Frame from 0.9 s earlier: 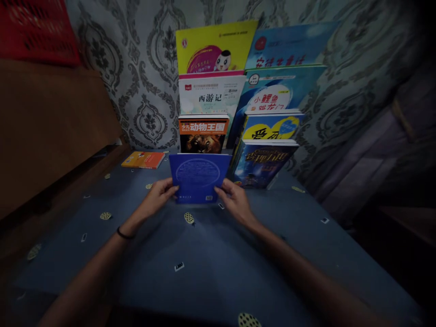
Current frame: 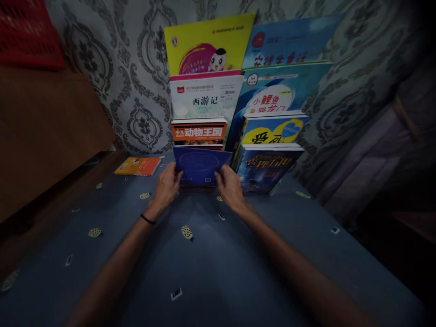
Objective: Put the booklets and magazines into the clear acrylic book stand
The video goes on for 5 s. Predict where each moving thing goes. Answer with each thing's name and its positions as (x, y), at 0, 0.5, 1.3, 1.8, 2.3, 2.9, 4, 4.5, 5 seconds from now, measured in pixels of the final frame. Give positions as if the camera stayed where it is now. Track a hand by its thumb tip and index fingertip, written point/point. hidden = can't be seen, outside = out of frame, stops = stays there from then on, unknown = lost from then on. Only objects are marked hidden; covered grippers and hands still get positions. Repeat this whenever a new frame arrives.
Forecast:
dark blue booklet: (200, 167) (197, 169) (199, 168) (198, 169) (198, 170) (199, 170) (199, 178) stops
orange and yellow illustrated book: (138, 166) (138, 166) (138, 166) (138, 166) (138, 166) (138, 166) (138, 166) (139, 166) (140, 184)
left hand: (181, 172)/(179, 173) (180, 170)/(178, 167) (179, 171)/(178, 168) (178, 171)/(178, 168) (178, 172)/(178, 168) (177, 172)/(178, 167) (153, 172)/(151, 171) (157, 173)/(155, 168) unknown
right hand: (216, 173)/(214, 176) (215, 177)/(213, 178) (218, 175)/(215, 172) (217, 175)/(215, 172) (217, 174)/(216, 173) (216, 176)/(216, 176) (217, 183)/(216, 178) (225, 214)/(219, 209) (222, 215)/(215, 214)

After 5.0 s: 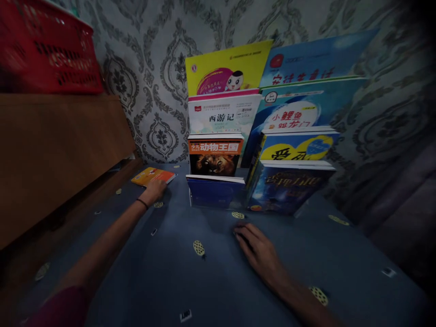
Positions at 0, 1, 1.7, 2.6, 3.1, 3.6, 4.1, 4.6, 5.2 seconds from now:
orange and yellow illustrated book: (154, 192) (155, 266) (144, 282) (148, 275) (145, 274) (147, 275) (154, 275) stops
right hand: (237, 234)/(229, 232) (173, 274)/(164, 254) (176, 314)/(169, 295) (128, 259)/(121, 237) (155, 248)/(152, 230) (169, 227)/(161, 218) (171, 228)/(161, 219) (168, 237)/(158, 226) (167, 240)/(160, 231)

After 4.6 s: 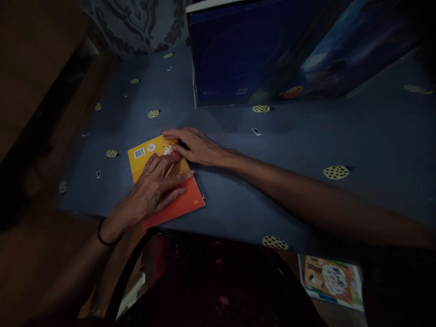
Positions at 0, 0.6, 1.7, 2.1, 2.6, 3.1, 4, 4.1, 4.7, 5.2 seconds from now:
orange and yellow illustrated book: (164, 179) (164, 177) (163, 175) (163, 177) (161, 178) (167, 183) (186, 187) (186, 186) (185, 184) (200, 224)
left hand: (184, 188)/(196, 178) (186, 214)/(199, 196) (150, 203)/(157, 191) (158, 201)/(149, 186) (153, 179)/(143, 164) (157, 180)/(141, 177) (178, 155)/(184, 141) (179, 154)/(183, 140) (177, 214)/(191, 183) (193, 259)/(204, 230)
right hand: (173, 145)/(158, 136) (173, 148)/(163, 141) (148, 177)/(138, 167) (154, 175)/(152, 154) (171, 171)/(167, 166) (187, 168)/(195, 173) (187, 198)/(181, 166) (198, 196)/(190, 163) (205, 197)/(199, 162) (247, 242)/(216, 204)

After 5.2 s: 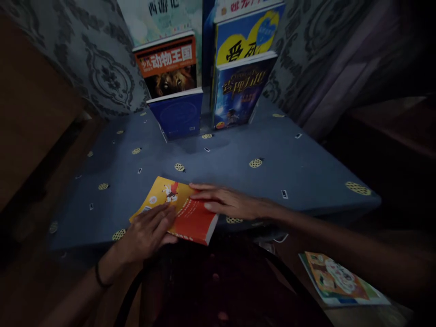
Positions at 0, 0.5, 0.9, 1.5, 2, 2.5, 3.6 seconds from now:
orange and yellow illustrated book: (176, 209) (152, 176) (160, 183) (170, 187) (171, 187) (171, 188) (171, 191)
left hand: (174, 234)/(179, 213) (103, 162)/(128, 179) (130, 179)/(141, 187) (144, 186)/(141, 178) (142, 186)/(142, 178) (143, 185)/(141, 176) (162, 159)/(166, 157)
right hand: (202, 207)/(187, 198) (175, 186)/(169, 178) (162, 170)/(167, 174) (148, 181)/(147, 177) (136, 195)/(129, 177) (163, 156)/(156, 154) (165, 143)/(159, 146)

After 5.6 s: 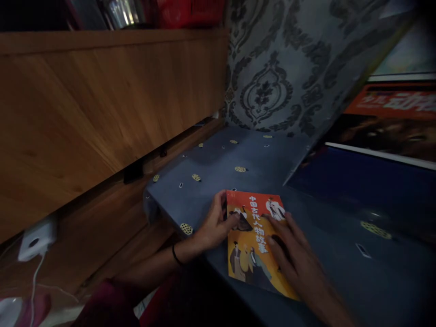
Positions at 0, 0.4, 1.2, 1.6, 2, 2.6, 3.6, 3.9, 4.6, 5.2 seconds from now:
orange and yellow illustrated book: (260, 238) (258, 237) (267, 232) (277, 173) (259, 233) (253, 234) (253, 236) (253, 236) (252, 237) (248, 246)
left hand: (242, 214)/(231, 192) (234, 207)/(229, 201) (246, 203)/(245, 197) (248, 169)/(250, 156) (226, 236)/(244, 245) (229, 208)/(234, 206) (244, 204)/(245, 196) (256, 207)/(259, 201) (267, 209)/(281, 204) (203, 272)/(236, 241)
right hand: (269, 238)/(266, 217) (271, 237)/(268, 218) (291, 225)/(294, 206) (309, 185)/(310, 170) (294, 259)/(273, 245) (287, 270)/(258, 247) (273, 230)/(266, 215) (273, 231)/(266, 215) (274, 231)/(265, 216) (272, 254)/(262, 227)

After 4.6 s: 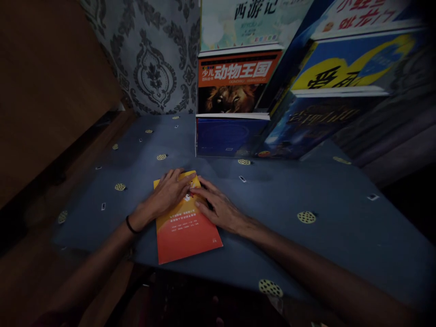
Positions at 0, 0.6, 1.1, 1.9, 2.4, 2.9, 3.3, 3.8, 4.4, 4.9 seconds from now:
orange and yellow illustrated book: (185, 216) (183, 227) (182, 247) (174, 209) (163, 206) (165, 206) (165, 206) (168, 203) (173, 200) (174, 199)
left hand: (187, 185)/(195, 175) (159, 280)/(170, 233) (150, 274)/(163, 241) (164, 153)/(175, 170) (181, 168)/(171, 180) (176, 177)/(179, 174) (176, 176)/(186, 170) (181, 187)/(197, 184) (199, 212)/(208, 202) (200, 212)/(208, 203)
right hand: (196, 201)/(188, 192) (199, 221)/(187, 204) (228, 302)/(200, 235) (195, 198)/(188, 201) (176, 211)/(172, 228) (201, 194)/(194, 196) (194, 169)/(180, 160) (194, 171)/(181, 169) stops

